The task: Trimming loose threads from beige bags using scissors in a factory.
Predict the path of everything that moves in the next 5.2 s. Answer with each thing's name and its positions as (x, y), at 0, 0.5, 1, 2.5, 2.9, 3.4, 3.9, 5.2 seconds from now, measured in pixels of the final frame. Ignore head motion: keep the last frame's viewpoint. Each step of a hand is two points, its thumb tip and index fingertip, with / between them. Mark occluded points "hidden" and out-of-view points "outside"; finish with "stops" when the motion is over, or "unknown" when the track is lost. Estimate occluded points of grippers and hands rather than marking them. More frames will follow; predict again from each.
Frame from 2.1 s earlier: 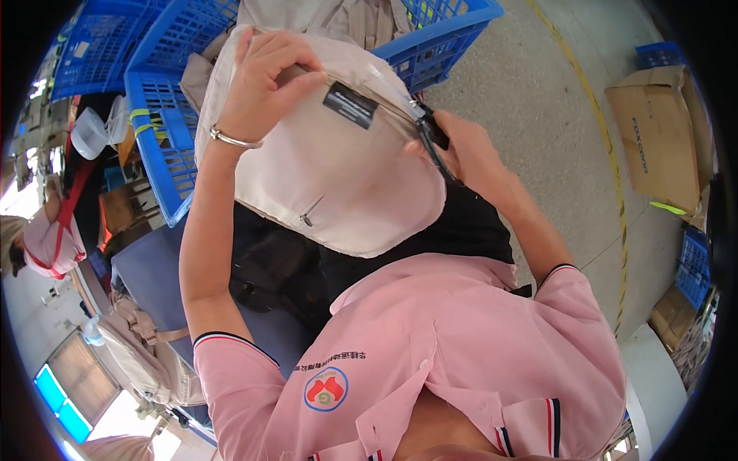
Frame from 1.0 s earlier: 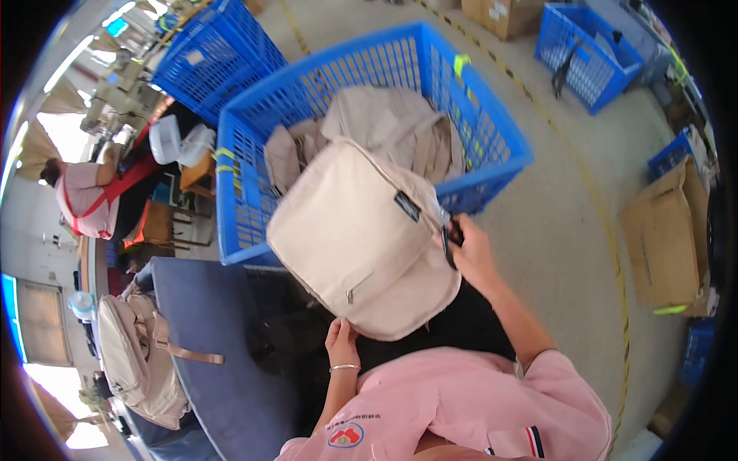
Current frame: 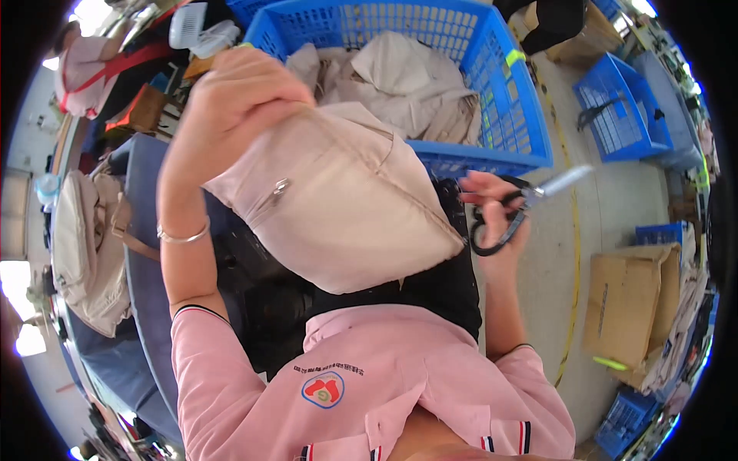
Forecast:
black-handled scissors: (526, 198) (465, 212) (458, 208) (546, 228) (518, 232) (520, 235) (531, 261) (559, 288)
beige bag with zip pocket: (340, 198) (366, 194) (374, 194) (361, 192) (229, 166) (73, 241) (89, 232) (89, 232)
left hand: (287, 105)/(290, 102) (398, 105)/(397, 103) (411, 115)/(412, 115) (287, 193)/(282, 184) (127, 231)/(122, 209) (42, 302)/(41, 308) (244, 213)/(231, 205) (468, 241)/(471, 231)
right hand: (483, 203)/(487, 191) (448, 227)/(464, 222) (439, 232)/(474, 220) (533, 232)/(542, 239) (513, 232)/(514, 233) (490, 243)/(495, 240) (528, 251)/(511, 256) (564, 280)/(543, 279)

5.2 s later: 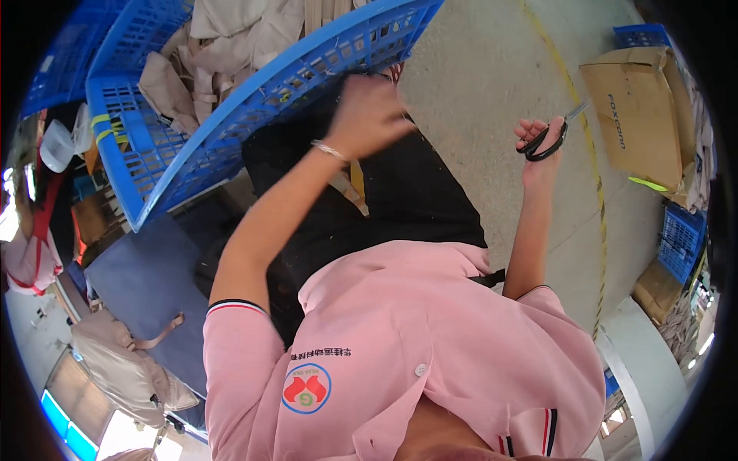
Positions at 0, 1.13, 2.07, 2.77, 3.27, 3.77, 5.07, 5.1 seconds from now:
black-handled scissors: (557, 129) (447, 86) (443, 83) (390, 104) (427, 89) (421, 45) (422, 125) (419, 123)
beige bag with zip pocket: (242, 29) (242, 29) (164, 70) (277, 110) (308, 96) (304, 132) stops
left hand: (408, 124)/(407, 108) (243, 35)/(245, 40) (118, 22)/(105, 29) (364, 183)/(369, 166) (243, 132)/(194, 118) (277, 205)/(253, 191) (278, 207)/(259, 195) (278, 208)/(259, 195)
right hand: (559, 118)/(532, 123) (434, 93)/(432, 98) (428, 91)/(431, 95) (360, 131)/(363, 117) (407, 114)/(405, 89) (394, 63)/(398, 64) (405, 157)/(444, 151) (403, 152)/(442, 145)

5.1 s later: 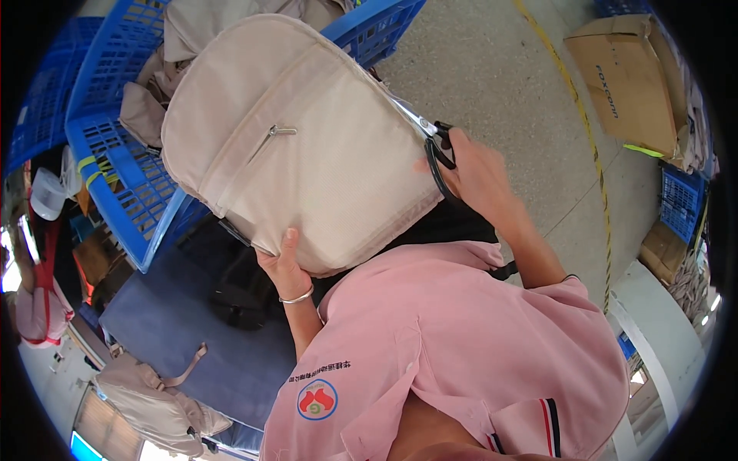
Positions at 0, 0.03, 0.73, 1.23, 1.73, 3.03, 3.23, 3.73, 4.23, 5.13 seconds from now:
black-handled scissors: (430, 131) (428, 129) (422, 120) (463, 139) (453, 156) (527, 113) (516, 99) (409, 79) (370, 72) (393, 65)
beige bag with zip pocket: (302, 148) (302, 148) (302, 147) (304, 147) (304, 144) (228, 211) (280, 210) (298, 171) (295, 171) (292, 176)
left hand: (291, 228)/(269, 217) (292, 228)/(269, 217) (294, 229)/(271, 214) (276, 256)/(269, 246) (292, 263)/(292, 255) (131, 381)/(126, 369) (143, 187)/(150, 171) (208, 77)/(210, 68) (199, 90)/(203, 76) (200, 100)/(197, 81)
right hand: (418, 166)/(453, 155) (415, 162)/(452, 149) (408, 151)/(446, 146) (441, 171)/(470, 168) (440, 182)/(471, 172) (497, 118)/(494, 117) (478, 112)/(471, 103) (411, 117)/(434, 83) (379, 121)/(410, 74) (385, 108)/(413, 97)

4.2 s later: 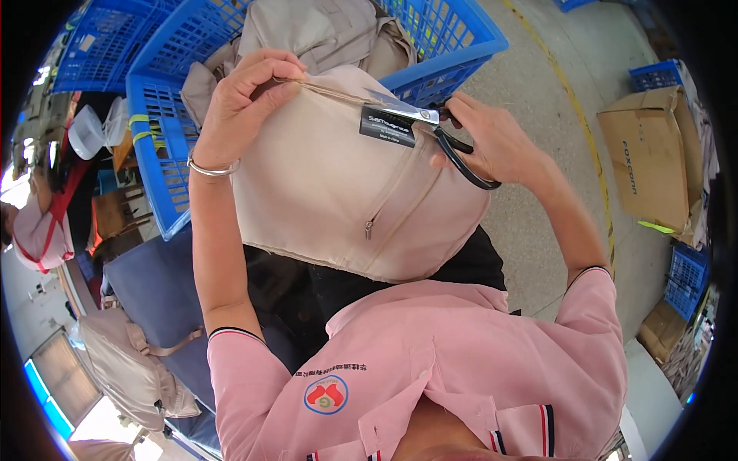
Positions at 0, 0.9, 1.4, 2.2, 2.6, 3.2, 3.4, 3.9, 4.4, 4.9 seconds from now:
black-handled scissors: (431, 119) (449, 117) (464, 133) (442, 155) (426, 159) (434, 158) (443, 154) (458, 135) (455, 137) (473, 139)
beige bag with zip pocket: (352, 184) (348, 189) (333, 179) (106, 341) (184, 430) (132, 363) (126, 365) stops
beige bag with zip pocket: (309, 32) (309, 32) (309, 32) (309, 32) (309, 32) (309, 32) (309, 32) (309, 32) (299, 17) (257, 107)
left hand: (294, 90)/(300, 79) (291, 99)/(293, 82) (290, 247)/(290, 236) (117, 406)/(110, 400) (218, 447)/(223, 452) (176, 404)/(171, 399) (149, 312)/(144, 305) (277, 72)/(269, 68) (272, 24)/(267, 32) (278, 235)/(267, 220)
right hand: (431, 160)/(462, 127) (436, 151)/(459, 148) (449, 157)/(463, 158) (444, 156)/(439, 175) (414, 158)/(419, 176) (418, 171)/(423, 175) (428, 164)/(430, 166) (452, 147)/(440, 148) (444, 148)/(434, 154) (466, 153)/(436, 149)

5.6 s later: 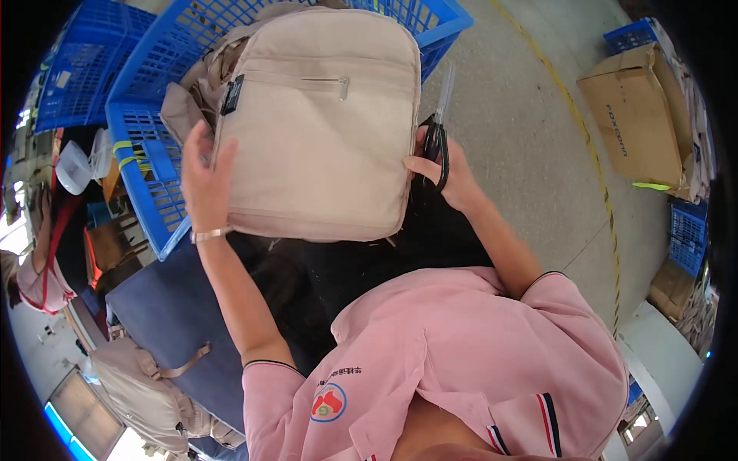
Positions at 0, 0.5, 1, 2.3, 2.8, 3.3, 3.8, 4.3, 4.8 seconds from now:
black-handled scissors: (438, 122) (413, 111) (419, 168) (387, 133) (338, 109) (331, 107) (303, 87) (438, 88) (421, 120)
beige bag with zip pocket: (321, 129) (312, 192) (302, 199) (305, 197) (308, 196) (306, 193) (302, 193) (231, 226) (314, 204)
left hand: (235, 147)/(218, 130) (297, 267)/(285, 252) (288, 273)/(283, 260) (296, 272)/(287, 261) (302, 270)/(289, 259) (304, 270)/(293, 257) (288, 275)/(281, 263) (177, 343)/(169, 325) (251, 153)/(256, 139)
right hand: (408, 160)/(413, 143) (390, 136)/(394, 128) (409, 205)/(436, 167) (375, 171)/(411, 145) (329, 149)/(371, 116) (326, 145)/(368, 119) (307, 119)/(340, 101) (420, 96)/(409, 108) (406, 155)/(418, 140)

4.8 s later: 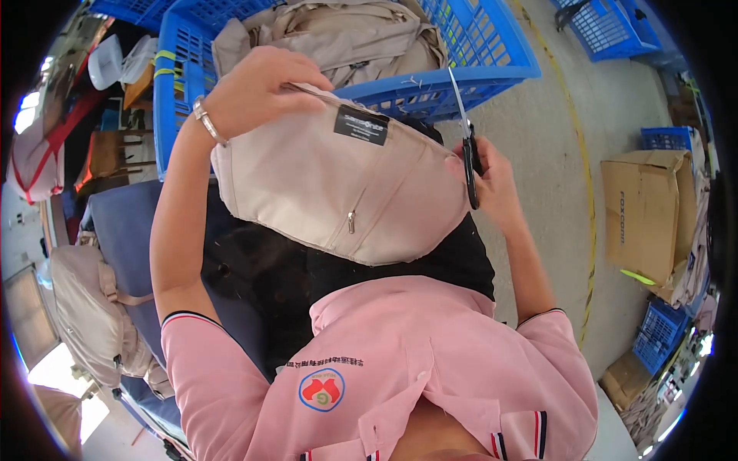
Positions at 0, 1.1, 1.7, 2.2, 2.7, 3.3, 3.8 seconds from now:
black-handled scissors: (469, 138) (419, 120) (427, 123) (456, 123) (454, 203) (451, 83) (450, 77)
beige bag with zip pocket: (340, 179) (341, 180) (324, 178) (328, 168) (321, 156) (341, 152) (345, 145)
left hand: (312, 103)/(319, 93) (310, 93)/(306, 97) (291, 96)/(281, 85) (276, 218)/(282, 210) (234, 140)/(227, 128) (396, 43)/(382, 21) (415, 56)/(389, 33)
right hand: (446, 164)/(459, 155) (421, 156)/(449, 125) (420, 151)/(451, 131) (442, 140)/(452, 147) (432, 218)/(438, 221) (436, 108)/(469, 104) (437, 102)/(475, 94)

